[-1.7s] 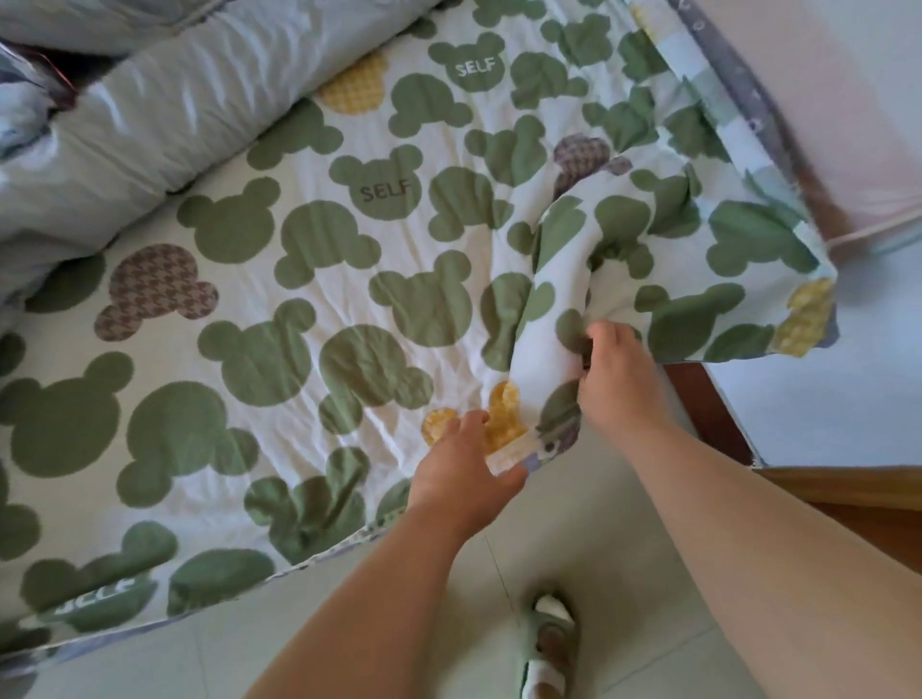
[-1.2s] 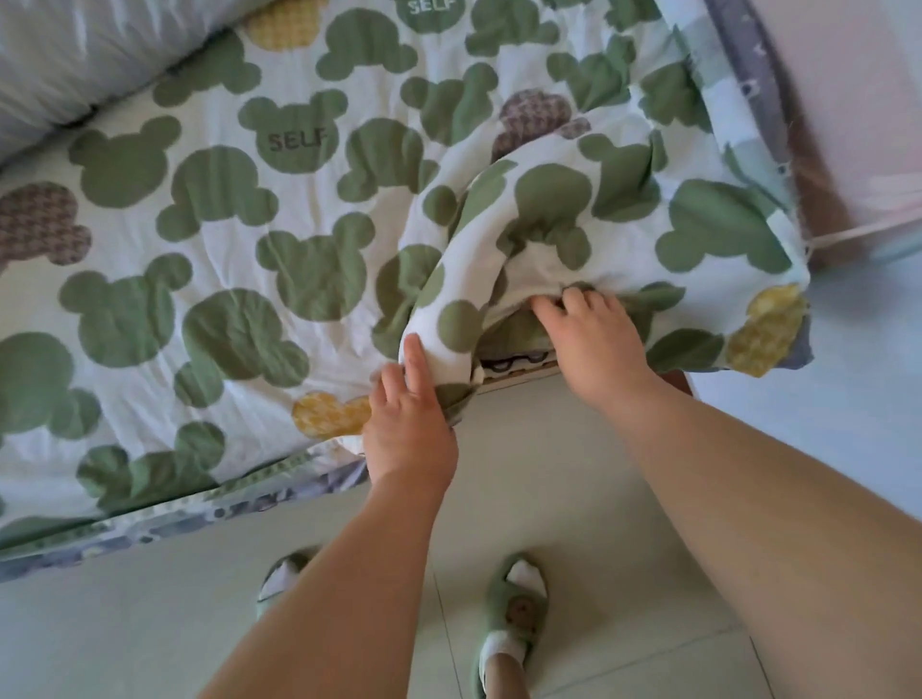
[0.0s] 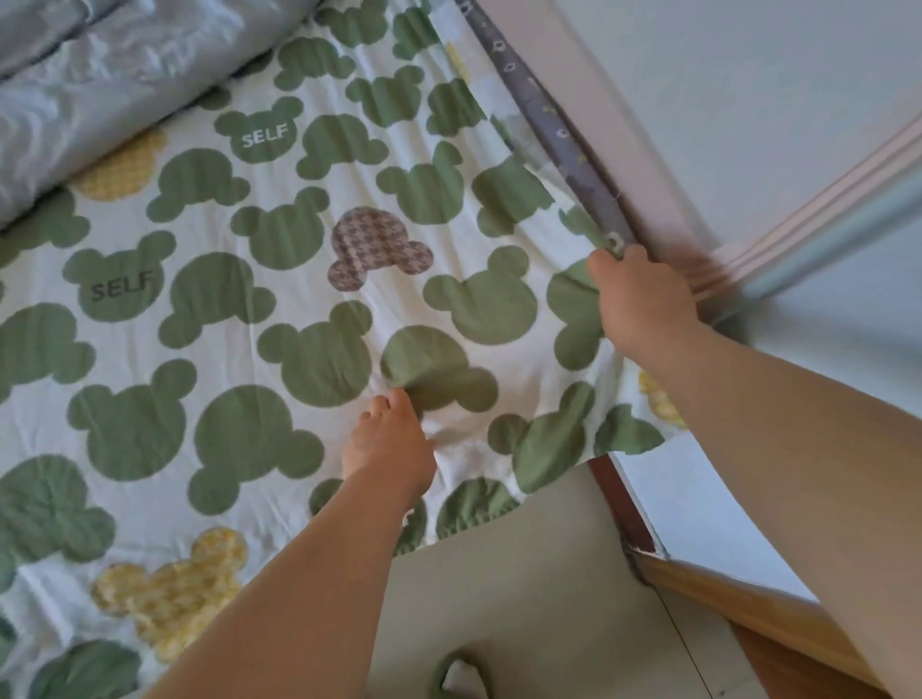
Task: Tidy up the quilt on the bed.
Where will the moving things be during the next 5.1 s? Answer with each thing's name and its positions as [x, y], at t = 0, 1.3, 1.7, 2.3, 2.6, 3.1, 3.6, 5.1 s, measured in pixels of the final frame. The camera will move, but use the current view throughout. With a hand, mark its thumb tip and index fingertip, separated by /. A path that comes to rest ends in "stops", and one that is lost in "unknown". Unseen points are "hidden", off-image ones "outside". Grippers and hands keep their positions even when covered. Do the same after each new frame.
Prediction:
white sheet with green bear pattern: [274, 317] [231, 344] [541, 197] stops
light gray embroidered quilt: [108, 79] [108, 79] [108, 79] outside outside outside outside outside
left hand: [416, 432]/[392, 381] [195, 498]/[173, 458] outside outside outside outside outside outside
right hand: [627, 285]/[614, 265] [452, 420]/[450, 391] [96, 483]/[79, 452] outside outside outside outside [35, 636]/[6, 599]

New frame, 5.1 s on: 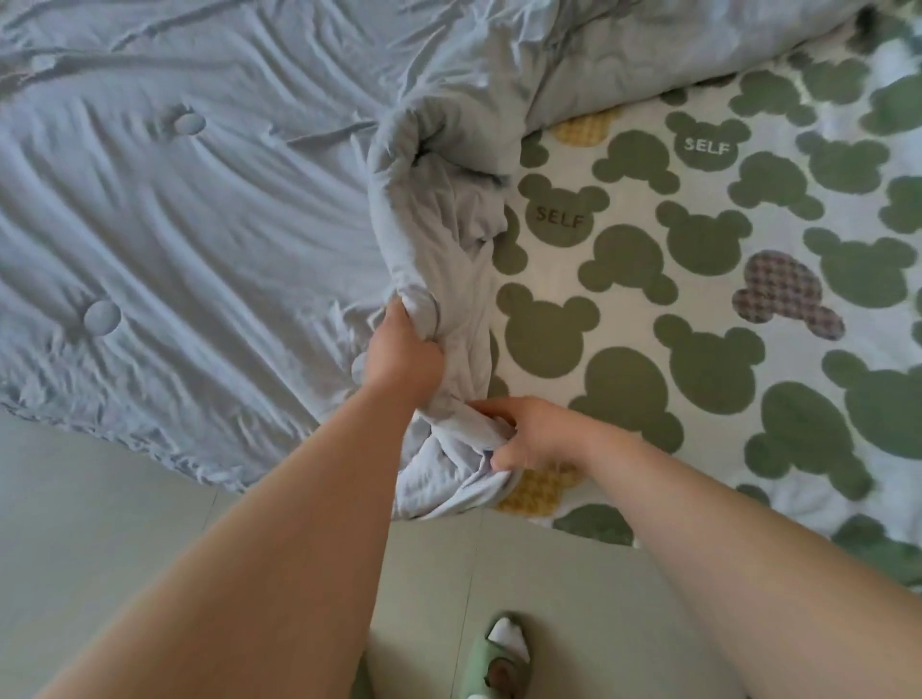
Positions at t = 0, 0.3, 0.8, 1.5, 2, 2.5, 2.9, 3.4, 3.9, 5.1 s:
light gray embroidered quilt: [267, 202] [295, 204] [349, 218] [402, 261] [432, 270] [493, 288] [622, 283] [661, 301] [701, 335] [860, 366]
left hand: [426, 341]/[410, 303] [449, 398]/[459, 383] [576, 468]/[504, 371] [548, 542]/[549, 509] [555, 554]/[530, 493] [716, 490]/[692, 458] [809, 583]/[803, 556] [781, 584]/[778, 535] [827, 616]/[779, 548] [921, 563]/[907, 579]
right hand: [498, 455]/[461, 412] [484, 317]/[514, 290] [624, 354]/[636, 316] [647, 391]/[688, 385] [662, 460]/[708, 442] [712, 369]/[744, 361] [899, 531]/[893, 502] [881, 375]/[878, 380] outside outside

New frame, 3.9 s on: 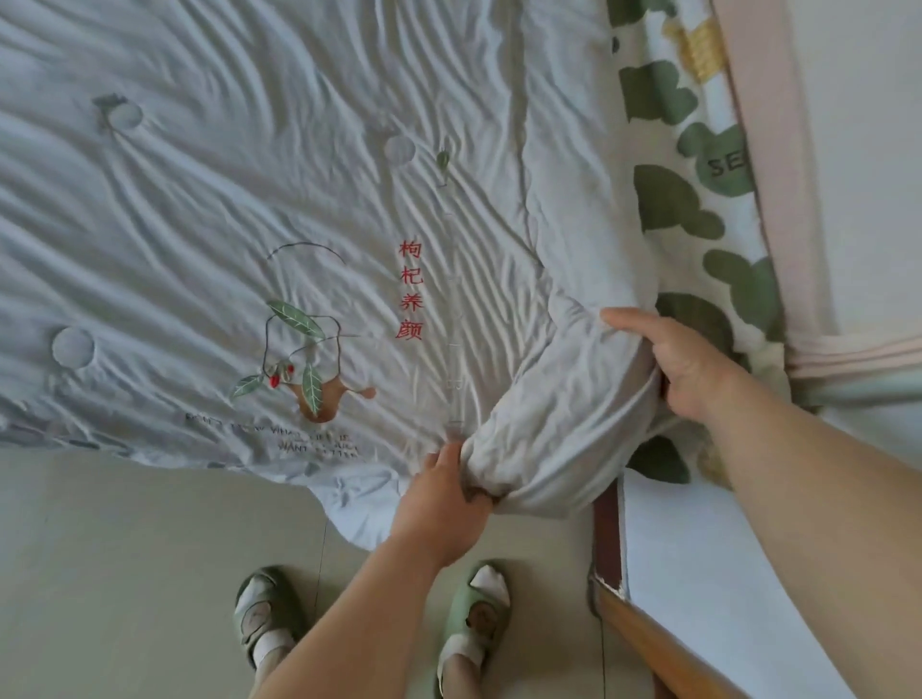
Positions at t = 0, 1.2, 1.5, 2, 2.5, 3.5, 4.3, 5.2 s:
light gray embroidered quilt: [317, 238] [400, 238] [393, 247] [391, 265] [405, 230] [389, 189] [418, 120] [429, 76]
left hand: [487, 492]/[470, 440] [560, 429]/[554, 445] [548, 531]/[539, 462] [639, 511]/[641, 522] [519, 412]/[528, 392] [457, 324]/[448, 295] [485, 199]/[471, 175] [485, 144]/[471, 121]
right hand: [588, 311]/[598, 318] [599, 490]/[591, 433] [588, 500]/[608, 501] [699, 516]/[708, 530] [660, 477]/[680, 469] [669, 301]/[677, 259] [610, 190]/[633, 183] [651, 138]/[654, 104]

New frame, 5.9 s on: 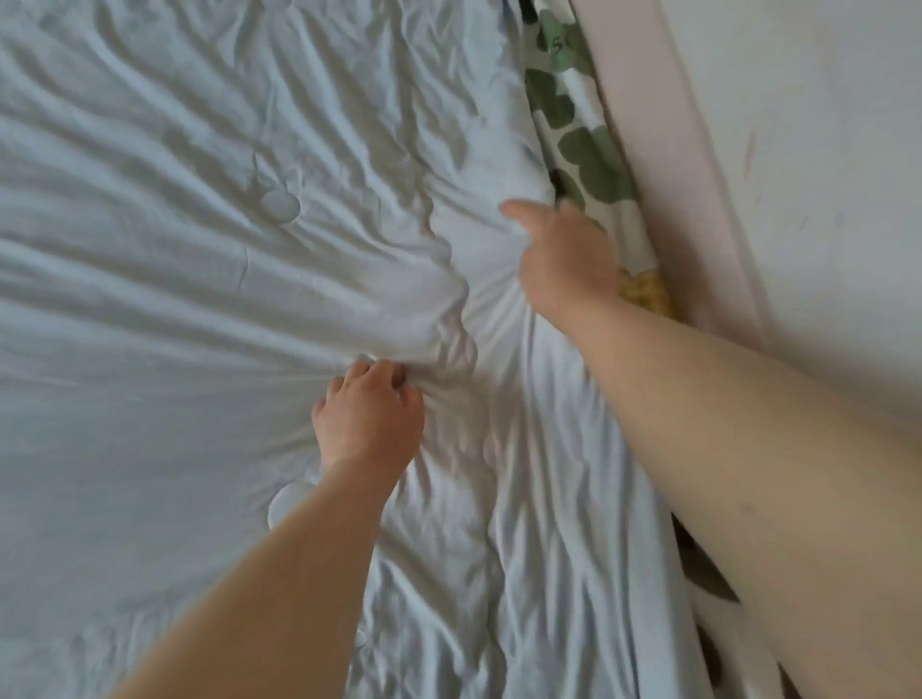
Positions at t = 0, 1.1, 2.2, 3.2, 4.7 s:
light gray embroidered quilt: [317, 317] [304, 429] [266, 682] outside [318, 370]
left hand: [399, 382]/[397, 379] [416, 570]/[405, 498] outside outside [359, 364]/[339, 309]
right hand: [543, 235]/[514, 187] [600, 544]/[617, 461] outside outside [483, 388]/[519, 338]

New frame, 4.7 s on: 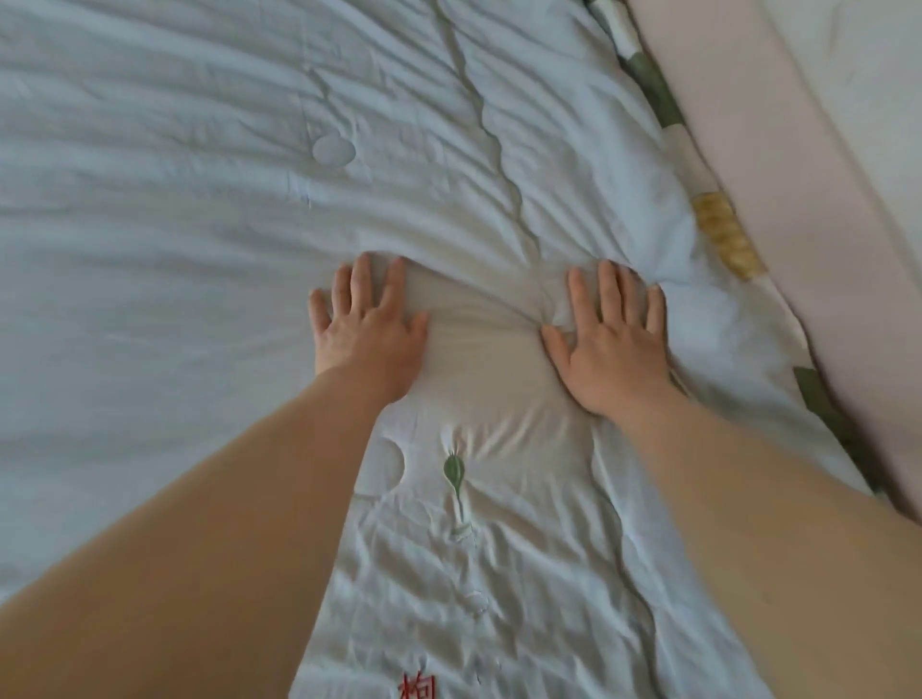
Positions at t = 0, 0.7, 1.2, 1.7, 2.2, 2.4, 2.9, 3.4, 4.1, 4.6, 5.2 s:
light gray embroidered quilt: [375, 317] [419, 241] [402, 166] [409, 127] [399, 109] [396, 111] [417, 105] [393, 126] [391, 73] [376, 38] [372, 27]
left hand: [419, 306]/[392, 251] [453, 249]/[431, 197] [458, 217]/[422, 166] [471, 149]/[443, 105] [471, 142]/[441, 102] [470, 143]/[440, 101] [467, 144]/[439, 96] [464, 148]/[437, 104] [415, 78]/[388, 41] [414, 86]/[387, 50] [411, 67]/[384, 31]
right hand: [549, 323]/[578, 271] [544, 311]/[571, 272] [522, 216]/[517, 173] [541, 57]/[554, 22] [522, 31]/outside [519, 47]/outside outside [494, 53]/[500, 13] [506, 48]/[526, 26] [451, 27]/outside [451, 28]/outside

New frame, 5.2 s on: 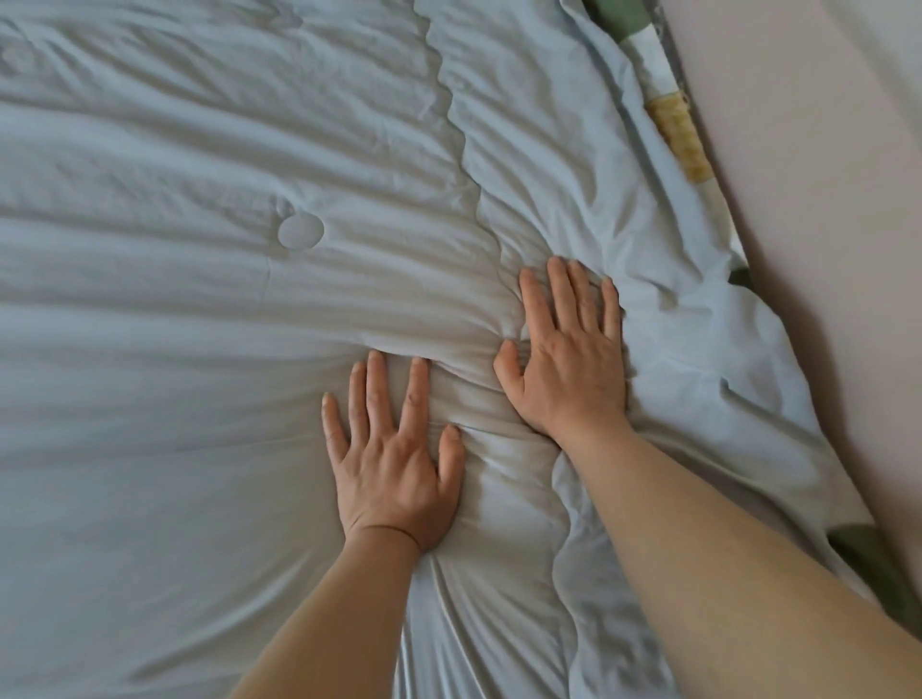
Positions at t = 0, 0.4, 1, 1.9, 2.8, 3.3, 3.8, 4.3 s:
light gray embroidered quilt: [396, 346] [402, 316] [415, 293] [393, 221] [383, 192] [366, 188] [381, 168] [381, 168]
left hand: [449, 424]/[413, 355] [423, 289]/[395, 232] [439, 256]/[417, 203] [443, 191]/[419, 137] [439, 177]/[414, 121] [420, 149]/[391, 101] [421, 96]/[392, 54] [425, 72]/[394, 37]
right hand: [513, 341]/[535, 272] [510, 334]/[531, 267] [509, 337]/[527, 269] [526, 76]/[574, 38] [544, 25]/outside [490, 98]/[523, 52] [489, 94]/[515, 44] [490, 97]/[516, 45]

